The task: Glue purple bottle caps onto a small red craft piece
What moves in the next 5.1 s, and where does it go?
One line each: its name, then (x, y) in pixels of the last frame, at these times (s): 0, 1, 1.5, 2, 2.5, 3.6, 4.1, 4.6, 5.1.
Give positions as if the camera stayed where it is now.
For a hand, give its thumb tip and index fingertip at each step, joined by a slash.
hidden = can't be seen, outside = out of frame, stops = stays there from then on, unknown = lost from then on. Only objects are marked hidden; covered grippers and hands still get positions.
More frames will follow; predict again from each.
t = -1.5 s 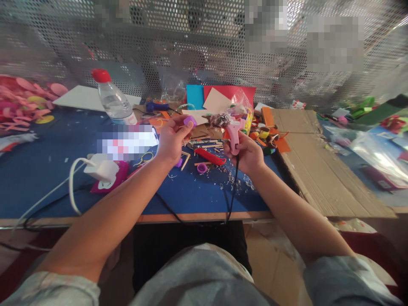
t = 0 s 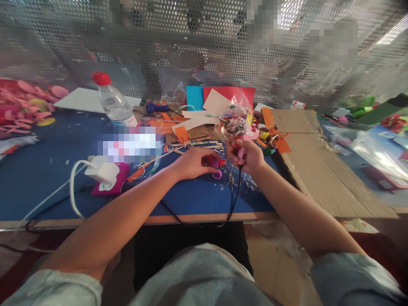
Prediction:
pink hot glue gun: (237, 134) (240, 145) (240, 141) (227, 147) (232, 152) (233, 158) stops
purple bottle cap: (212, 162) (205, 133) (194, 108) (192, 140) (194, 151) (195, 155) stops
left hand: (218, 172)/(220, 161) (209, 141)/(203, 128) (196, 112)/(194, 104) (196, 146)/(191, 137) (199, 158)/(194, 145) (201, 165)/(197, 147) stops
right hand: (237, 142)/(234, 146) (239, 156)/(237, 161) (229, 146)/(226, 155) (218, 155)/(227, 160) (220, 163)/(214, 156) (213, 176)/(207, 163) (214, 174)/(208, 163) stops

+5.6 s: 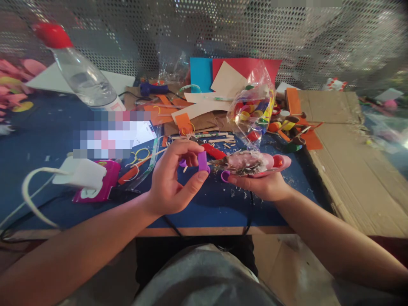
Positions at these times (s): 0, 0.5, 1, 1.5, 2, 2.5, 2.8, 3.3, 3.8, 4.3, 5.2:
left hand: (208, 177)/(206, 151) (209, 177)/(206, 152) (207, 177)/(205, 152) (208, 179)/(206, 152) (207, 177)/(204, 151) (206, 176)/(204, 149) (209, 179)/(203, 151) (209, 183)/(199, 150) (206, 180)/(197, 148) (205, 177)/(201, 147) (204, 182)/(201, 148)
right hand: (224, 182)/(219, 167) (224, 182)/(219, 170) (224, 182)/(219, 170) (224, 180)/(218, 171) (224, 182)/(217, 173) (224, 185)/(215, 175) (223, 186)/(216, 176) (224, 184)/(217, 176) (225, 184)/(218, 174) (224, 184)/(218, 172) (227, 180)/(223, 170)

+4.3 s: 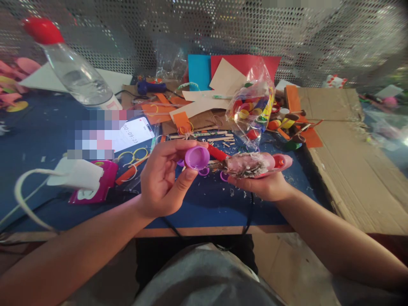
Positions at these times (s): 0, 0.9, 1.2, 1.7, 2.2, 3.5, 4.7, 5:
purple bottle cap: (197, 158) (199, 161) (198, 159) (199, 161) (200, 162) (205, 167) (209, 171) (210, 170)
left hand: (203, 177)/(198, 147) (203, 182)/(199, 148) (200, 180)/(198, 146) (200, 184)/(197, 148) (199, 182)/(201, 149) (208, 192)/(208, 154) (208, 187)/(211, 157) (209, 186)/(212, 158)
right hand: (223, 184)/(217, 172) (226, 180)/(222, 169) (227, 180)/(221, 170) (227, 178)/(221, 167) (226, 178)/(222, 167) (226, 175)/(223, 170) (225, 178)/(221, 170) (228, 179)/(221, 170)

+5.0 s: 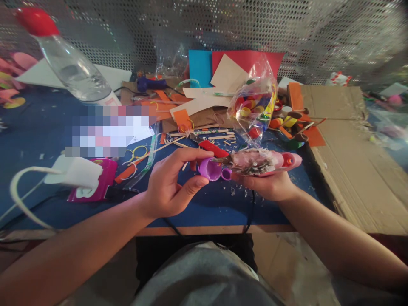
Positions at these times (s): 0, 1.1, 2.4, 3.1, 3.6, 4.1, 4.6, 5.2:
purple bottle cap: (211, 169) (211, 166) (207, 161) (204, 158) (202, 158) (201, 157) stops
left hand: (210, 186)/(213, 156) (211, 184)/(211, 155) (211, 179)/(208, 150) (206, 177)/(204, 146) (205, 177)/(202, 144) (204, 177)/(197, 145) (200, 176)/(197, 141) (197, 176)/(198, 143)
right hand: (229, 178)/(223, 169) (227, 181)/(220, 173) (228, 184)/(220, 176) (228, 184)/(221, 177) (229, 184)/(221, 176) (231, 183)/(222, 176) (230, 183)/(222, 175) (231, 179)/(225, 173)

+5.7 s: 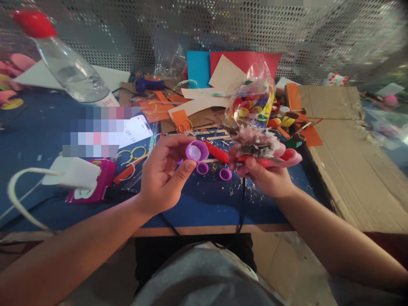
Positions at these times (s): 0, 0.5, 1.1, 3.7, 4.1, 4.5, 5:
pink hot glue gun: (263, 149) (239, 147) (237, 153) (278, 152) stops
purple bottle cap: (197, 151) (171, 125) (171, 127) (220, 171) stops
left hand: (197, 164)/(196, 142) (171, 132)/(169, 124) (172, 132)/(170, 127) (223, 189)/(224, 163) (226, 193)/(224, 164) (223, 188)/(226, 164) (223, 187)/(226, 164)
right hand: (245, 161)/(228, 159) (222, 164)/(225, 157) (225, 180)/(224, 161) (218, 192)/(241, 163) (217, 192)/(240, 166) (218, 192)/(238, 169) (216, 191)/(233, 169)

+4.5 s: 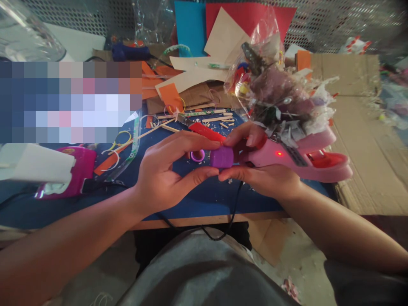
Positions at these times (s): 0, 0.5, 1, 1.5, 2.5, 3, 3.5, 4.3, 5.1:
pink hot glue gun: (294, 130) (291, 132) (292, 133) (294, 126) (288, 122) (287, 130) (271, 134) (295, 119) (292, 117)
purple bottle cap: (217, 157) (217, 158) (217, 157) (215, 155) (214, 152) (216, 154) (212, 152) (202, 145) (207, 148)
purple bottle cap: (228, 157) (228, 158) (228, 157) (226, 154) (225, 152) (226, 153) (220, 151) (209, 142) (207, 140)
left hand: (220, 179)/(225, 149) (220, 177)/(224, 149) (222, 179)/(223, 150) (221, 177)/(219, 153) (213, 164)/(224, 151) (218, 174)/(220, 154) (217, 168)/(217, 145) (210, 157)/(208, 133) (214, 163)/(201, 136)
right hand: (214, 184)/(238, 155) (212, 182)/(233, 155) (212, 181)/(229, 154) (215, 175)/(243, 146) (214, 171)/(244, 145) (213, 180)/(234, 147) (210, 177)/(231, 150) (222, 152)/(252, 145) (222, 153)/(248, 143)

